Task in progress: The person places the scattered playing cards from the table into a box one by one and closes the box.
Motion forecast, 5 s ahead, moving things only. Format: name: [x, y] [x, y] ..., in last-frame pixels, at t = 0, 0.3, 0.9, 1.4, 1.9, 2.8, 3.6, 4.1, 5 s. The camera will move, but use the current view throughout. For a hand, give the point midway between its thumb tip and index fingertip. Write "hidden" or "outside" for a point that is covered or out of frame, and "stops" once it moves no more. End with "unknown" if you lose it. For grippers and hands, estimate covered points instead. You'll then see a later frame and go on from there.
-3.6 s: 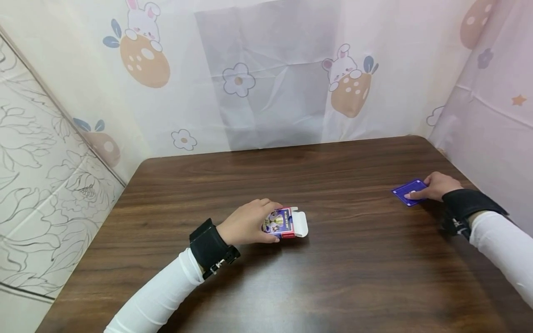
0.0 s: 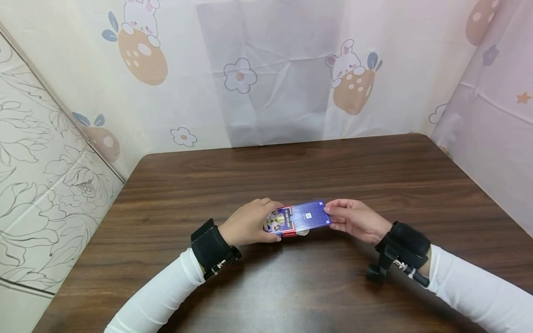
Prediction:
purple and red card box: [280, 222] [282, 222] [284, 224] [285, 224] [283, 218] [281, 191] [282, 193] [283, 195] [290, 200]
left hand: [290, 224] [291, 224] [295, 226] [296, 225] [293, 219] [293, 188] [297, 192] [298, 195] [307, 197]
right hand: [334, 212] [326, 215] [313, 220] [309, 221] [311, 208] [315, 189] [308, 192] [309, 197] [315, 199]

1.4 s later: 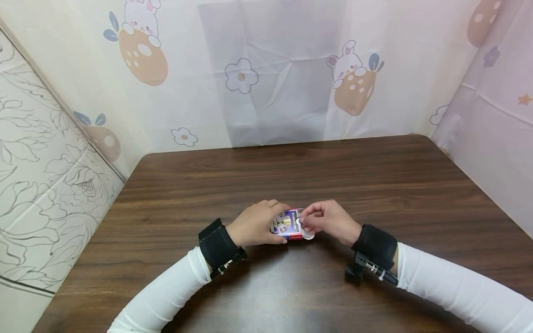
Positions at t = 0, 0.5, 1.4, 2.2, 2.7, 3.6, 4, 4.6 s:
purple and red card box: [286, 225] [284, 219] [282, 192] [283, 194] [284, 196] [292, 201] stops
left hand: [297, 226] [294, 220] [295, 189] [299, 193] [299, 196] [309, 198] stops
right hand: [310, 221] [312, 209] [316, 190] [310, 193] [311, 198] [316, 201] [313, 197] [310, 201]

